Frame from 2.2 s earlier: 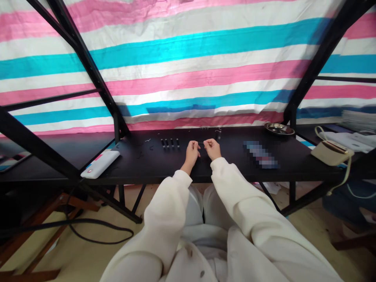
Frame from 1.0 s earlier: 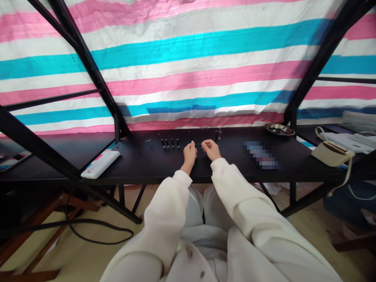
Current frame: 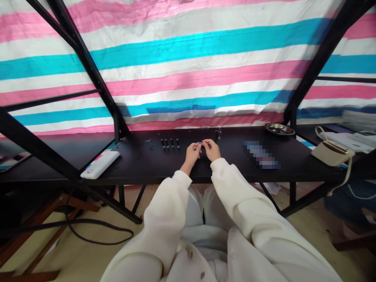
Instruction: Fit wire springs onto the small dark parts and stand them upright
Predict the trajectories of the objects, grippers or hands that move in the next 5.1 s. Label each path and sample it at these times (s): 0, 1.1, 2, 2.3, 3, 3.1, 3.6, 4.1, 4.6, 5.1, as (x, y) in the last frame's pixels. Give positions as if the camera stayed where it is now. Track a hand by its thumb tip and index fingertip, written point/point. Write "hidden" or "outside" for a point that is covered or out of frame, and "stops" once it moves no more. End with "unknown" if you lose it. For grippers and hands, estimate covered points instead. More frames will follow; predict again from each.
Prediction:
small dark part with metal tip: (200, 146) (200, 149) (212, 142) (219, 136) stops
right hand: (204, 142)/(203, 142) (199, 151)/(199, 151) (209, 143)/(210, 145) (218, 139)/(219, 140) (216, 139)/(216, 140) (216, 139)/(216, 140) (219, 140)/(219, 140) (219, 142)/(222, 142) (235, 142)/(235, 143) (220, 147)/(220, 149)

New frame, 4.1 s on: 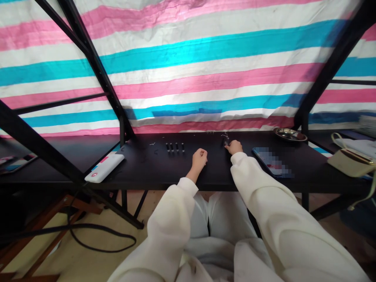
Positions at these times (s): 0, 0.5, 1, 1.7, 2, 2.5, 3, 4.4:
small dark part with metal tip: (183, 147) (183, 147) (183, 147) (186, 145) (198, 144) (202, 148) (203, 148) (202, 154)
left hand: (206, 152)/(207, 155) (206, 152)/(207, 155) (203, 151)/(201, 148) (186, 145)/(187, 143) (194, 146)/(193, 145) (200, 149)/(197, 147) (200, 148)/(197, 148) (203, 153)/(202, 153)
right hand: (225, 147)/(229, 146) (243, 148)/(243, 148) (227, 153)/(227, 154) (226, 153)/(227, 155) (224, 146)/(224, 148) (208, 145)/(207, 145) (208, 146)/(209, 147) (202, 155)/(202, 156)

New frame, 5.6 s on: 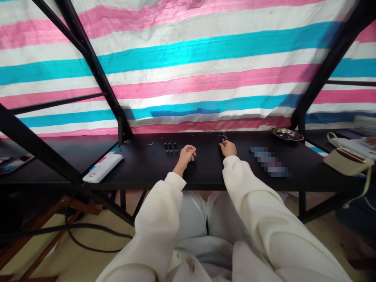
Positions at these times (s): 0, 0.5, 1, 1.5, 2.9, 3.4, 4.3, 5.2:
small dark part with metal tip: (176, 146) (176, 146) (176, 146) (175, 146) (202, 148) (200, 153) (224, 145) (226, 146)
right hand: (221, 144)/(221, 144) (225, 146)/(225, 146) (223, 149)/(227, 148) (217, 150)/(218, 155) (205, 152)/(204, 152) (200, 157)/(200, 156) (221, 147)/(221, 148) (224, 149)/(225, 150)

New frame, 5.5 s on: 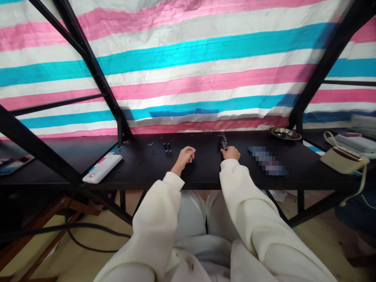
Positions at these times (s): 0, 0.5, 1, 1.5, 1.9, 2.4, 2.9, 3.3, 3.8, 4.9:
small dark part with metal tip: (169, 146) (169, 146) (171, 145) (190, 148) (197, 150) (199, 151) stops
left hand: (194, 150)/(194, 151) (177, 146)/(167, 144) (178, 144)/(173, 142) (188, 144)/(188, 143) (196, 149)/(196, 149) (197, 148)/(195, 151) (195, 147)/(193, 154) (196, 148)/(194, 154) (196, 149)/(194, 153) (200, 153)/(200, 155)
right hand: (222, 150)/(225, 150) (222, 147)/(222, 143) (223, 146)/(221, 144) (208, 150)/(206, 147) (202, 152)/(200, 150) (202, 152)/(201, 152) (202, 152)/(200, 151) (201, 153)/(200, 152) (201, 154)/(201, 153) (202, 156)/(200, 155)

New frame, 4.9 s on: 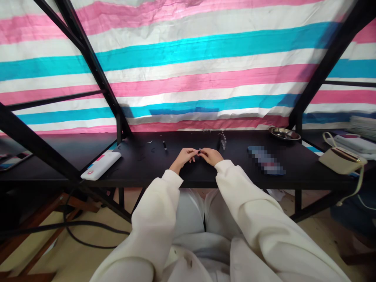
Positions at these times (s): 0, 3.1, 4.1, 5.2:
small dark part with metal tip: (199, 152) hidden (225, 149) (225, 149)
small dark part with metal tip: (164, 146) (179, 142) (203, 147) (200, 148)
left hand: (199, 152)/(199, 154) (182, 148)/(180, 137) (197, 152)/(202, 147) (195, 148)/(194, 145)
right hand: (201, 155)/(199, 154) (220, 145)/(220, 143) (206, 151)/(206, 151) (206, 152)/(204, 150)

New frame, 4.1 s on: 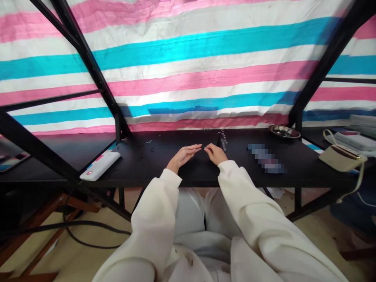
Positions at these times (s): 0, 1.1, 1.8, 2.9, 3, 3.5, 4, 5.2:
small dark part with metal tip: (203, 146) (199, 148) (224, 147) (226, 151) (226, 151) (226, 151) hidden hidden
left hand: (197, 151)/(201, 146) (195, 147)/(194, 144) (209, 148)/(207, 144) (218, 155)/(213, 146) (218, 154)/(214, 144) (218, 152)/(220, 145) (212, 146)/(212, 146) (219, 148)/(217, 145)
right hand: (206, 150)/(205, 150) (205, 151)/(203, 149) (224, 151)/(224, 151) (224, 154)/(229, 153) (224, 154)/(229, 153) (224, 153)/(227, 152) (222, 152)/(223, 154) (219, 152)/(219, 151)

